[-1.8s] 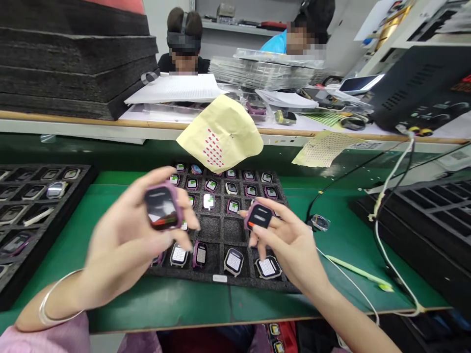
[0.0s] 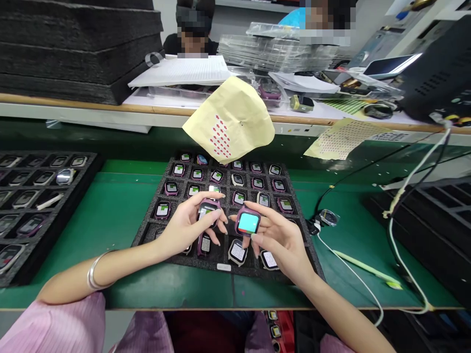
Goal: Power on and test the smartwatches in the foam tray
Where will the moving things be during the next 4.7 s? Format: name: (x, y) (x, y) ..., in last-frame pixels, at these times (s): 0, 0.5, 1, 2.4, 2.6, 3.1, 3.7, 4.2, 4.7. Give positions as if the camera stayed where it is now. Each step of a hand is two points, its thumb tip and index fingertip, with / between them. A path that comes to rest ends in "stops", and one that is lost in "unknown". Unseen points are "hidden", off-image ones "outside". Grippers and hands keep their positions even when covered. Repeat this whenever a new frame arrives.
purple smartwatch: (208, 213) (210, 211) (219, 214) (215, 198) stops
purple smartwatch: (248, 223) (246, 222) (242, 218) (238, 200) stops
purple smartwatch: (160, 234) (160, 234) (160, 234) (172, 214) (171, 215) (186, 205) (205, 209) (215, 208) (207, 211)
cream smartwatch: hidden hidden (298, 263) (289, 230) (290, 229) (288, 229) (287, 230) (289, 221) (238, 223)
left hand: (223, 212)/(224, 195) (224, 221)/(222, 189) (223, 227)/(230, 208) (169, 231)/(170, 211) (168, 226)/(168, 211) (181, 219)/(178, 198) (213, 227)/(210, 202) (206, 222)/(217, 204) (205, 215)/(216, 197)
right hand: (251, 230)/(246, 202) (243, 237)/(243, 201) (245, 226)/(239, 207) (288, 235)/(283, 221) (289, 233)/(286, 221) (292, 222)/(290, 217) (280, 232)/(285, 229) (289, 231)/(283, 207) (236, 245)/(235, 212)

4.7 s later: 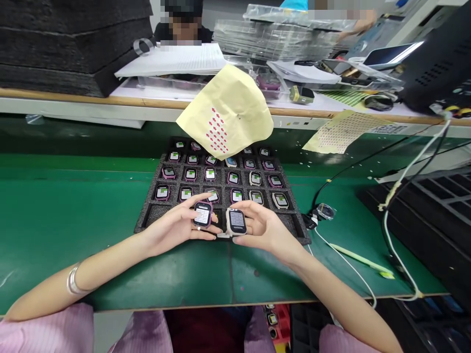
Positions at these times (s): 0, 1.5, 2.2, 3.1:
cream smartwatch: (236, 222) (237, 241) (231, 240) (234, 233)
left hand: (202, 214)/(214, 194) (205, 233)/(212, 203) (203, 231)/(211, 204) (209, 215)/(214, 207)
right hand: (234, 244)/(233, 210) (229, 257)/(228, 234) (233, 240)/(223, 226) (243, 223)/(228, 215)

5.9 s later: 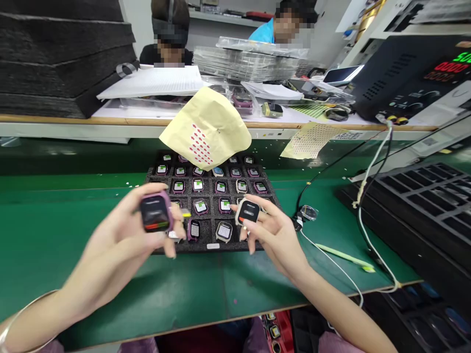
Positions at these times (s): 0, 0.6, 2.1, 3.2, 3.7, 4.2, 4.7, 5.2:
purple smartwatch: hidden (188, 226) (184, 227) (143, 229) (140, 232) stops
cream smartwatch: (248, 212) (233, 228) (225, 235) (269, 227) (270, 227) stops
cream smartwatch: hidden hidden hidden (173, 229) (178, 221) (166, 200) (189, 222) (186, 223)
cream smartwatch: (248, 229) (248, 229) (248, 229) (248, 229) (245, 220) (241, 209) (224, 213) (222, 221)
right hand: (247, 220)/(247, 194) (231, 226)/(228, 212) (227, 243)/(223, 212) (269, 230)/(262, 214) unknown

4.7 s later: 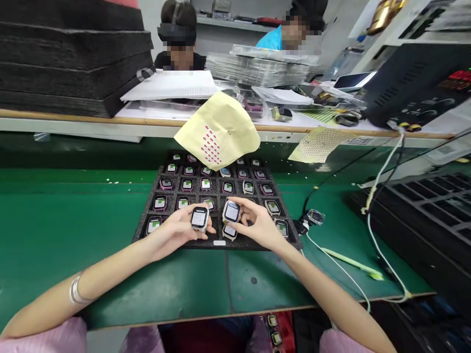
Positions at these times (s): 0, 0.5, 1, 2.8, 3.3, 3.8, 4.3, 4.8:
cream smartwatch: (232, 211) (233, 218) (233, 227) hidden hidden (253, 210) (242, 217) (240, 222)
left hand: (199, 234)/(210, 207) (203, 216)/(208, 201) (201, 227)/(205, 201) unknown
right hand: (228, 224)/(227, 199) (228, 233)/(226, 202) (233, 226)/(226, 211) unknown

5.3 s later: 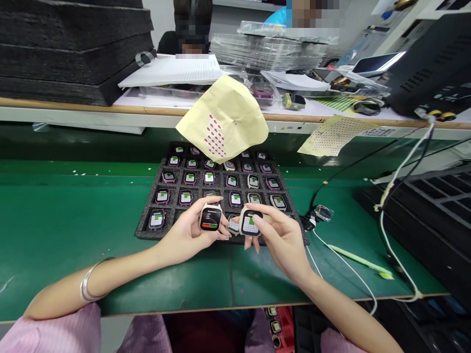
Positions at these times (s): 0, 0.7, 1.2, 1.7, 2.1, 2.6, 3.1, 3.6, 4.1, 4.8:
cream smartwatch: (210, 218) (207, 213) (201, 214) (200, 215) (199, 213) (200, 214) (181, 217) hidden hidden hidden
cream smartwatch: (251, 222) (248, 225) (257, 215) (258, 216) (257, 219) (259, 218) (261, 223) hidden hidden (262, 226)
cream smartwatch: (233, 226) (233, 226) (233, 226) (233, 226) (233, 226) (233, 226) (233, 226) (232, 223) (247, 218) (239, 215)
left hand: (225, 229)/(224, 199) (222, 226)/(217, 194) (213, 223)/(213, 199) (213, 223)/(213, 198) (211, 216)/(211, 201) (216, 225)/(211, 195) (186, 224)/(189, 208) (203, 224)/(205, 216) (211, 227)/(210, 203) (207, 236)/(214, 203)
right hand: (254, 216)/(244, 203) (246, 235)/(243, 207) (255, 226)/(252, 200) (258, 225)/(255, 200) (259, 228)/(254, 204) (258, 228)/(254, 201) (263, 228)/(256, 214) (229, 230)/(236, 222) (246, 226)/(240, 207) (238, 222)/(237, 201)

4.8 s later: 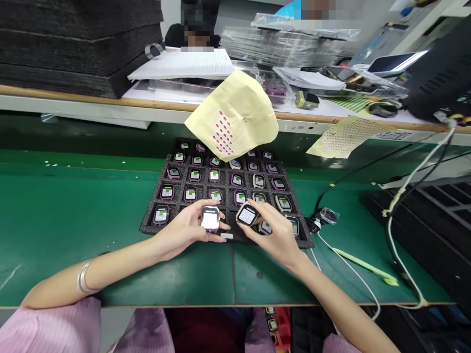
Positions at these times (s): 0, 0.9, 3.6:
purple smartwatch: (210, 218) (209, 220) (191, 189)
cream smartwatch: (247, 215) (252, 224) (309, 176)
left hand: (214, 235)/(221, 202) (210, 225)/(221, 202) (191, 215)/(191, 165)
right hand: (244, 221)/(244, 200) (250, 218)/(244, 208) (292, 190)/(294, 156)

